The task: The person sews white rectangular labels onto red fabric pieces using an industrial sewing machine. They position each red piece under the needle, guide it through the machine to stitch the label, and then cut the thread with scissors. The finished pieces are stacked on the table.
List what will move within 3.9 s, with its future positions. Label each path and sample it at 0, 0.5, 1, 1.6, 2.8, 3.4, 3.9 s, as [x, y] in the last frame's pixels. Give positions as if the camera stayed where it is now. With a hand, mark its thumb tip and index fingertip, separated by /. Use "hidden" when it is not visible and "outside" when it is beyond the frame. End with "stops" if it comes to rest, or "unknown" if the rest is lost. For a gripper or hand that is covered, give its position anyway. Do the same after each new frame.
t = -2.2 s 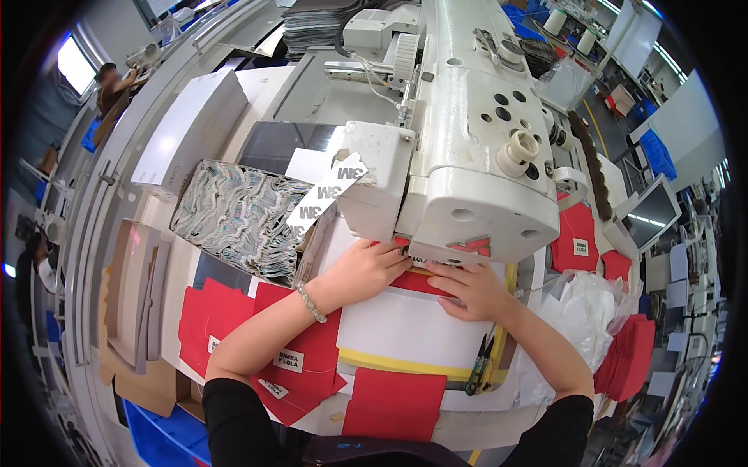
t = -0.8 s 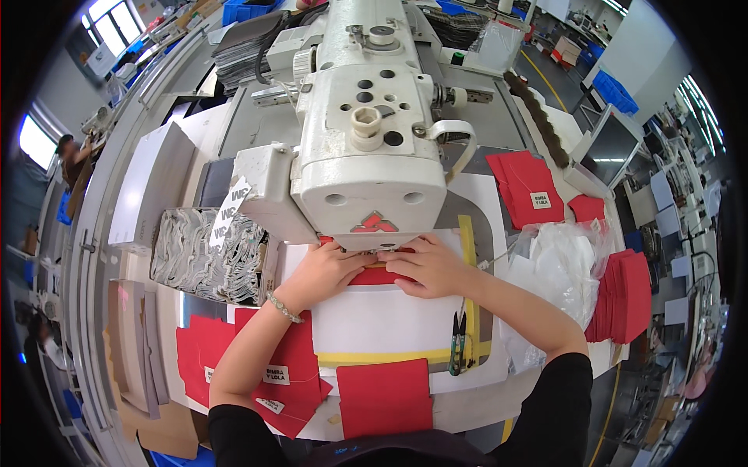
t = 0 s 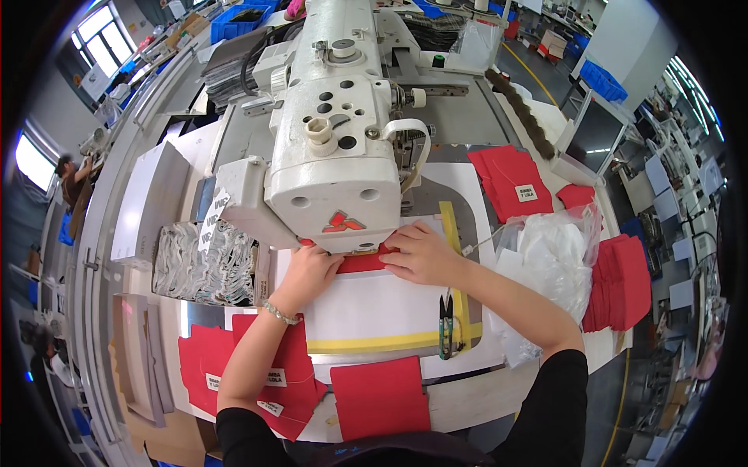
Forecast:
red fabric piece with white label: [361, 256] [376, 254] [378, 253] [377, 264] [357, 315] [312, 338] [305, 339]
green and black thread snips: [445, 327] [445, 327] [445, 327] [445, 327] [470, 335] [458, 323] [377, 299]
left hand: [338, 264]/[341, 255] [341, 282]/[341, 267] [358, 285]/[354, 276] [357, 301]/[356, 299] [336, 366]/[345, 360] [333, 387]/[343, 376] [317, 393]/[322, 380]
right hand: [390, 268]/[388, 261] [423, 272]/[422, 269] [419, 271]/[419, 267] [423, 287]/[418, 282] [472, 343]/[481, 324] [469, 321]/[460, 310] [388, 298]/[370, 281]

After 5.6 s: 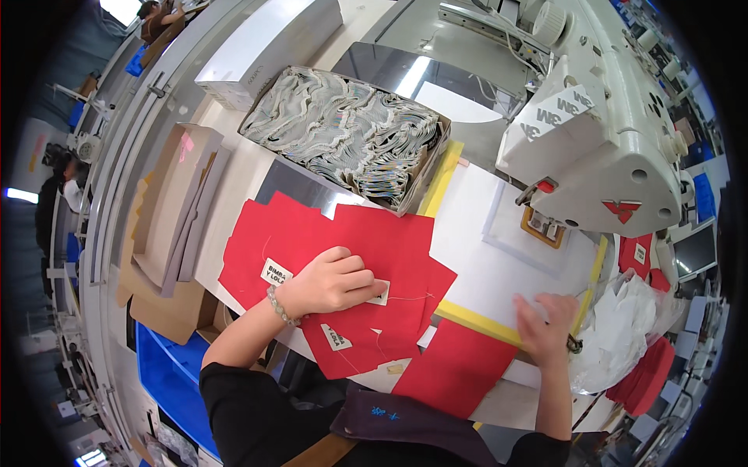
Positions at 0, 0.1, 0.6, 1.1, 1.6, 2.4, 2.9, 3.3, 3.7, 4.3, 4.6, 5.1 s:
small white backing sheet: hidden hidden hidden hidden hidden hidden hidden [604, 303] [604, 303] [604, 301] [610, 305] [552, 277]
left hand: [364, 289]/[384, 284] [368, 290]/[381, 283] [369, 291]/[382, 287] [374, 293]/[377, 288] [371, 294]/[377, 289] [365, 284]/[372, 280] [362, 274]/[359, 273] [402, 306]/[405, 304] [423, 323]/[430, 320] [456, 337]/[461, 335] [463, 323]/[470, 320] [535, 289]/[554, 265]
right hand: [530, 316]/[530, 297] [467, 308]/[446, 298] [425, 294]/[401, 289] [421, 295]/[400, 291] [419, 295]/[402, 292] [496, 315]/[484, 306] [555, 362]/[558, 356] [587, 351]/[593, 344] [578, 363]/[585, 354] [572, 336]/[576, 334] [601, 324]/[604, 322] [548, 292]/[553, 282]

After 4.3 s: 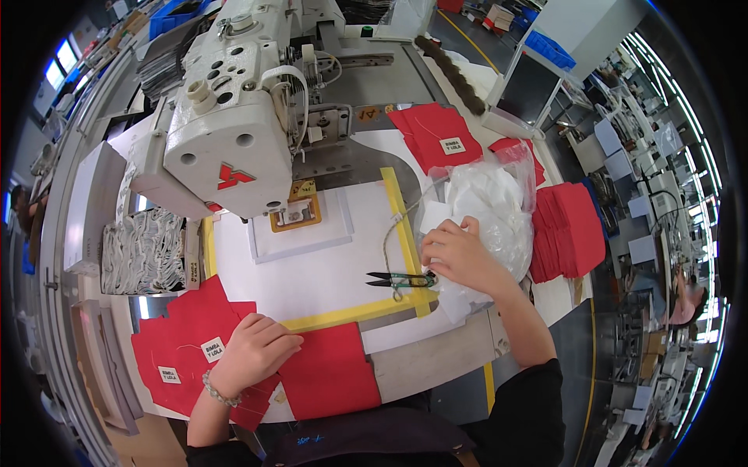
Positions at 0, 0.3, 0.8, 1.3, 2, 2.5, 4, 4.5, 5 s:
green and black thread snips: [402, 280] [402, 280] [402, 280] [402, 280] [402, 280] [402, 280] [417, 259] stops
small white backing sheet: [435, 217] [436, 217] [329, 248] [313, 241] [301, 221] [298, 220] stops
left hand: [296, 347]/[295, 344] [289, 334]/[288, 329] [327, 267]/[334, 235] [306, 270]/[311, 252] [304, 281]/[294, 230] [323, 276]/[310, 230] [332, 347]/[339, 340] [329, 349]/[334, 342] [324, 333]/[336, 329]
right hand: [433, 268]/[432, 265] [445, 238]/[445, 235] [341, 260]/[343, 249] [346, 242]/[341, 239] [333, 249]/[325, 228] [332, 247]/[328, 229] [417, 265]/[420, 257] [396, 315]/[396, 310] [371, 360]/[352, 372]

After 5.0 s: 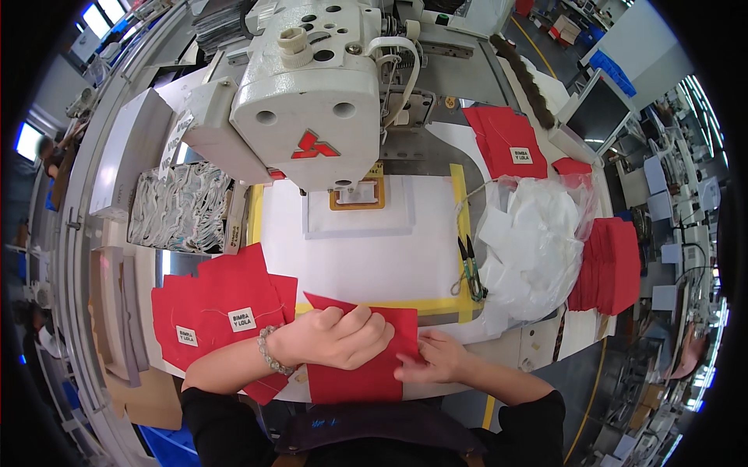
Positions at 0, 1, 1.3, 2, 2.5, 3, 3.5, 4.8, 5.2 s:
plain red fabric piece: [363, 347] [423, 244] [422, 245] [412, 226] [374, 218] [397, 216] [370, 206] [360, 210] [359, 212]
left hand: [367, 324]/[380, 322] [367, 241]/[380, 198] [367, 243]/[379, 197] [359, 255]/[369, 247] [323, 244]/[331, 233] [353, 256]/[362, 249] [326, 237]/[335, 226] [318, 245]/[312, 228] [317, 246]/[312, 235]
right hand: [402, 356]/[384, 366] [441, 274]/[463, 220] [439, 277]/[461, 222] [430, 259]/[451, 198] [404, 258]/[386, 220] [451, 248]/[422, 227] [426, 230]/[402, 204] [425, 240]/[408, 221] [425, 243]/[411, 226]

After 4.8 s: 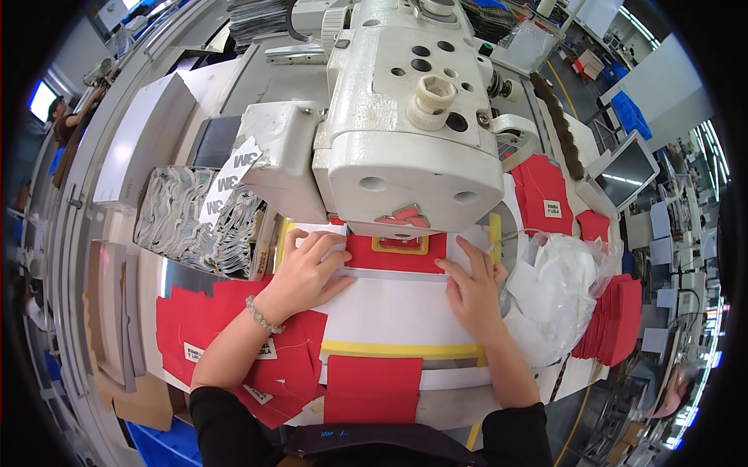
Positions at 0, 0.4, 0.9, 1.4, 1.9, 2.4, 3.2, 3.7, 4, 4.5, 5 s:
left hand: [348, 278]/[345, 260] [347, 279]/[344, 268] [346, 279]/[345, 271] [348, 278]/[349, 267] [348, 283]/[353, 270] [347, 281]/[353, 268] [346, 279]/[347, 268] [346, 279]/[344, 267] [346, 279]/[343, 265] [346, 282]/[354, 257] [227, 231]/[227, 220]
right hand: [453, 283]/[441, 264] [453, 286]/[443, 269] [454, 286]/[443, 274] [447, 290]/[437, 276] [451, 289]/[446, 266] [453, 290]/[447, 267] [451, 289]/[445, 269] [442, 285]/[439, 264] [441, 285]/[440, 264] [437, 284]/[439, 262] [450, 445]/[424, 449]

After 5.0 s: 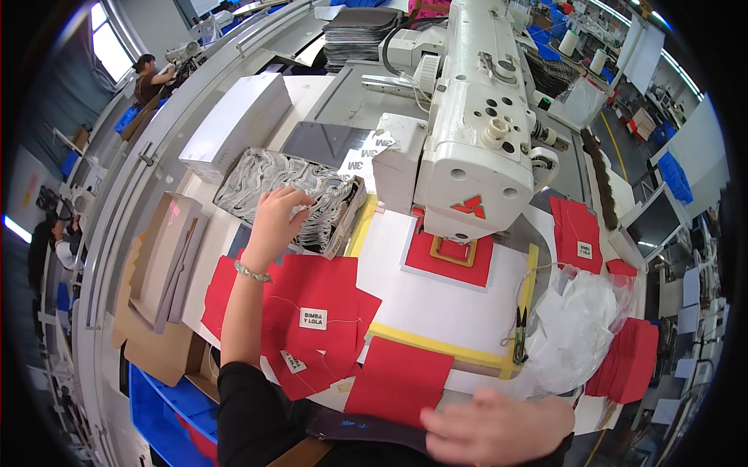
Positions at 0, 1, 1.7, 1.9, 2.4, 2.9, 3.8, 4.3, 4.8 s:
white BIMBA Y LOLA label: hidden hidden [368, 254] [377, 269] [390, 256] [394, 255] [425, 292] [443, 284] [455, 254]
left hand: [311, 213]/[314, 204] [311, 236]/[312, 231] [348, 256]/[347, 265] [359, 276]/[361, 285] [368, 259]/[373, 260] [388, 272]/[389, 261] [411, 280]/[413, 275] [426, 282]/[432, 278] [441, 269]/[450, 261]
right hand: [464, 436]/[441, 432] [515, 433]/[498, 441] [466, 375]/[453, 371] [453, 375]/[443, 371] [443, 367]/[434, 362] [439, 368]/[430, 363] [446, 319]/[447, 298] [453, 293]/[453, 289] [466, 264]/[464, 255]

